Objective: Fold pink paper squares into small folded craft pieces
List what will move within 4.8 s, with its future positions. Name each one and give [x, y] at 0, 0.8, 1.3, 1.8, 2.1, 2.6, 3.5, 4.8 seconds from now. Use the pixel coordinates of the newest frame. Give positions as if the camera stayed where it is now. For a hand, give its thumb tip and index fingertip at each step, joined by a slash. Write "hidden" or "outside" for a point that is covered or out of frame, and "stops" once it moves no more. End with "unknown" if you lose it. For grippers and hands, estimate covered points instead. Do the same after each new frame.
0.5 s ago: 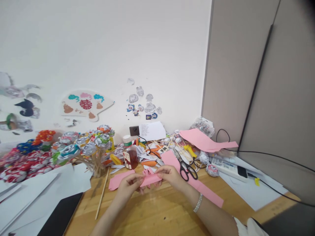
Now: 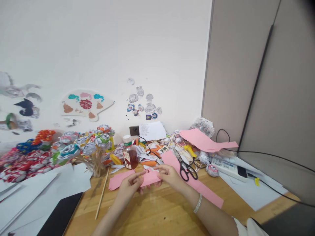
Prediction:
left hand: [146, 177]/[147, 172] [145, 176]/[147, 178] [147, 177]/[147, 181] [149, 178]/[148, 184] [150, 179]/[148, 184] [151, 182]/[150, 187] [150, 182]/[148, 189] [149, 181]/[147, 189]
right hand: [156, 175]/[153, 169] [157, 175]/[155, 174] [156, 177]/[152, 172] [155, 177]/[153, 179] [155, 175]/[155, 180] [153, 180]/[152, 182] [154, 177]/[155, 181] [157, 175]/[158, 180]

